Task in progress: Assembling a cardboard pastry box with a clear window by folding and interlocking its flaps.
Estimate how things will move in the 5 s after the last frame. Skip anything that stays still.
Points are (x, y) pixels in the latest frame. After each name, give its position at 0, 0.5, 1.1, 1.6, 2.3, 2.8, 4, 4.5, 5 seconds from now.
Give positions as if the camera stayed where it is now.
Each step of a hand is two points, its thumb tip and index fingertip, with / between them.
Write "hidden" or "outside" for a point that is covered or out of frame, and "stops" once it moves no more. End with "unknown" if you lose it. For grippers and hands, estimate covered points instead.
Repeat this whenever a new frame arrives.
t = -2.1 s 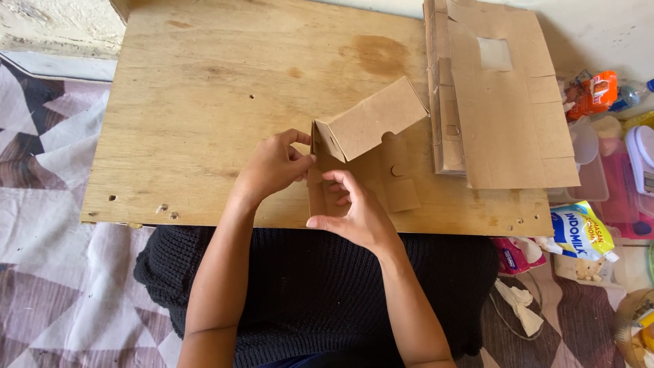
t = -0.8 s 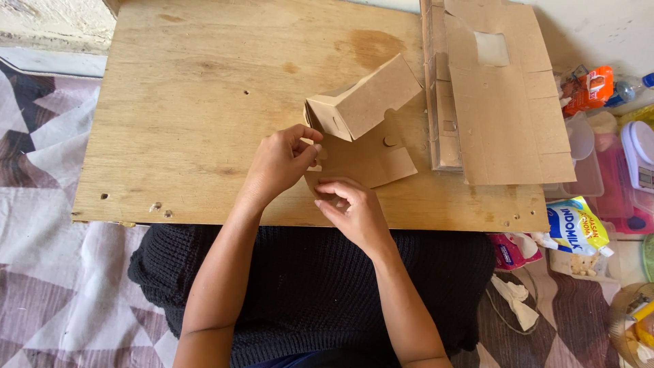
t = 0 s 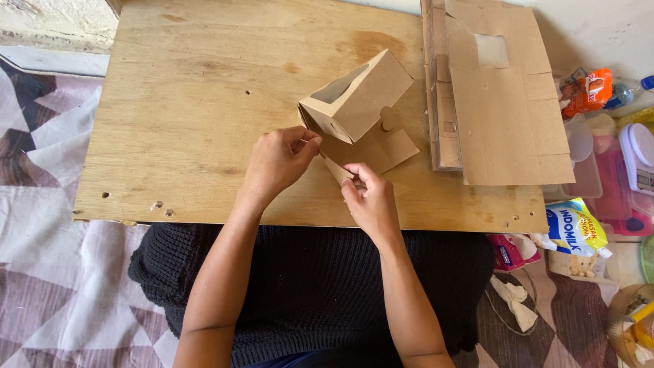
brown cardboard pastry box with clear window: (358, 118) (354, 115) (374, 126) (376, 127) (380, 133) (380, 134) (396, 137) (401, 141) (400, 146)
left hand: (315, 147)/(318, 146) (308, 156)/(310, 143) (328, 166)/(325, 143) (327, 166)/(323, 144) (335, 167)/(323, 144) (334, 162)/(323, 141) (337, 164)/(342, 145) (337, 163)/(345, 142) (338, 162)/(344, 149)
right hand: (346, 183)/(340, 169) (358, 177)/(353, 164) (353, 158)/(354, 154) (353, 162)/(353, 158) (349, 165)/(351, 156) (346, 170)/(354, 149) (350, 162)/(353, 154) (354, 164)/(353, 166) (347, 167)/(351, 164)

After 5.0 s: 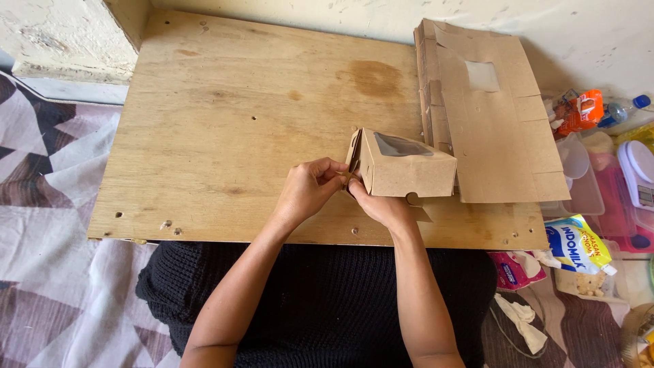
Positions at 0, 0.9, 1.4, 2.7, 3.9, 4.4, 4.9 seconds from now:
brown cardboard pastry box with clear window: (399, 168) (398, 166) (391, 167) (377, 163) (373, 157) (359, 152) (370, 138)
left hand: (340, 183)/(346, 171) (340, 176)/(345, 169) (343, 193)/(345, 193) (340, 201)/(340, 201) (317, 169)/(331, 172) (359, 196)/(363, 195) (360, 188)/(376, 176)
right hand: (349, 188)/(353, 185) (351, 184)/(360, 180) (353, 197)/(362, 179) (376, 201)/(377, 180) (395, 198)/(391, 194) (433, 195)/(425, 192) (409, 174)/(413, 162)

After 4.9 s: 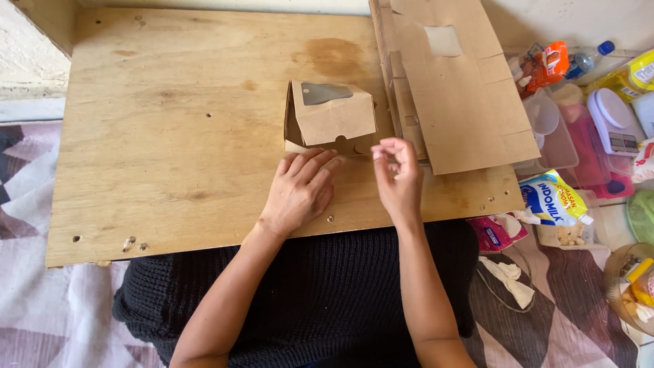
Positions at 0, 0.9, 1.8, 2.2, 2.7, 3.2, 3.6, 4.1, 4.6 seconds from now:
brown cardboard pastry box with clear window: (329, 121) (339, 125) (340, 122) (340, 134) (339, 133) (336, 134) (336, 137) (333, 145) (328, 150)
left hand: (327, 175)/(341, 160) (329, 196)/(329, 196) (328, 197)/(330, 189) (327, 168)/(328, 141) (331, 170)/(331, 135) (331, 173)/(335, 133) (330, 173)/(336, 140) (325, 163)/(332, 147) (324, 153)/(324, 157)
right hand: (377, 153)/(379, 141) (390, 79)/(404, 51) (409, 63)/(378, 70) (409, 90)/(368, 93) (421, 86)/(378, 91) (416, 85)/(379, 92) (414, 87)/(375, 93) (414, 91)/(374, 94) (400, 100)/(364, 99)

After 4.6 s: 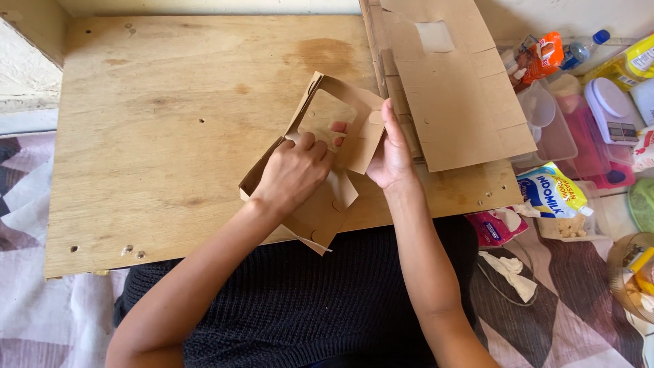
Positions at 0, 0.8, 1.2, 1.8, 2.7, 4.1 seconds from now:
brown cardboard pastry box with clear window: (322, 153) (320, 165) (319, 168) (317, 165) (314, 159) (263, 117)
left hand: (318, 157)/(318, 160) (306, 157)/(304, 167) (307, 164)/(308, 168) (293, 160)/(299, 164) (287, 148)/(293, 145) (293, 167)/(295, 165)
right hand: (393, 102)/(357, 102) (377, 127)/(350, 137) (323, 175)/(328, 158) (314, 166)/(318, 165) (358, 148)/(361, 128) (314, 186)/(312, 174)

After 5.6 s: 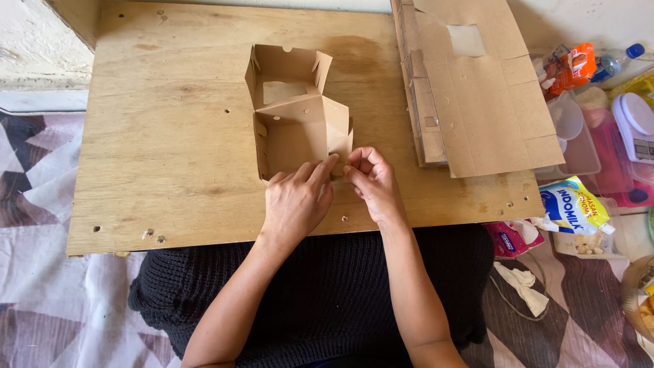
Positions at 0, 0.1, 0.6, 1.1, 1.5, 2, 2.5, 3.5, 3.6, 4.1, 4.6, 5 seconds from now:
brown cardboard pastry box with clear window: (296, 110) (297, 110) (302, 112) (305, 113) (310, 109) (311, 109) (311, 103) (333, 102) (335, 105) (325, 103) (329, 103) (323, 104)
left hand: (324, 182)/(332, 157) (324, 182)/(330, 154) (327, 186)/(330, 155) (332, 186)/(333, 161) (337, 188)/(339, 162) (329, 183)/(335, 165) (330, 184)/(335, 171) (337, 184)/(343, 177) (337, 183)/(344, 176) (328, 178)/(334, 170) (333, 179)/(339, 173) (333, 174)/(336, 162)
right hand: (342, 167)/(349, 154) (340, 167)/(348, 155) (332, 165)/(349, 154) (333, 164)/(351, 159) (337, 168)/(356, 163) (338, 168)/(366, 161) (338, 171)/(366, 167) (349, 173)/(372, 175) (349, 173)/(371, 175) (346, 180)/(360, 166) (350, 181)/(358, 175) (350, 179)/(359, 172)

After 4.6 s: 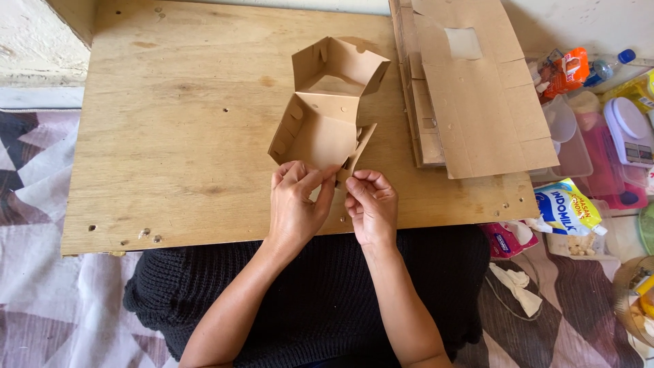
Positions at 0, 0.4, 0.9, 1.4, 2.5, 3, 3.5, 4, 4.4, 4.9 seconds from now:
brown cardboard pastry box with clear window: (328, 102) (321, 103) (272, 136) (252, 174) (263, 175) (272, 160) (296, 151) (305, 154) (311, 158) (314, 159)
left hand: (331, 178)/(337, 171) (331, 173)/(335, 161) (325, 187)/(326, 183) (334, 185)/(332, 179) (331, 198)/(333, 196) (316, 169)/(313, 160) (326, 187)/(329, 181) (331, 190)/(335, 180) (333, 192)/(339, 175) (335, 190)/(345, 170)
right hand: (348, 180)/(356, 174) (348, 178)/(357, 171) (337, 188)/(344, 180) (339, 182)/(344, 175) (344, 188)/(343, 185) (358, 193)/(353, 193) (344, 178)/(351, 166) (355, 179)/(356, 187) (352, 175)/(355, 187) (346, 180)/(351, 189)

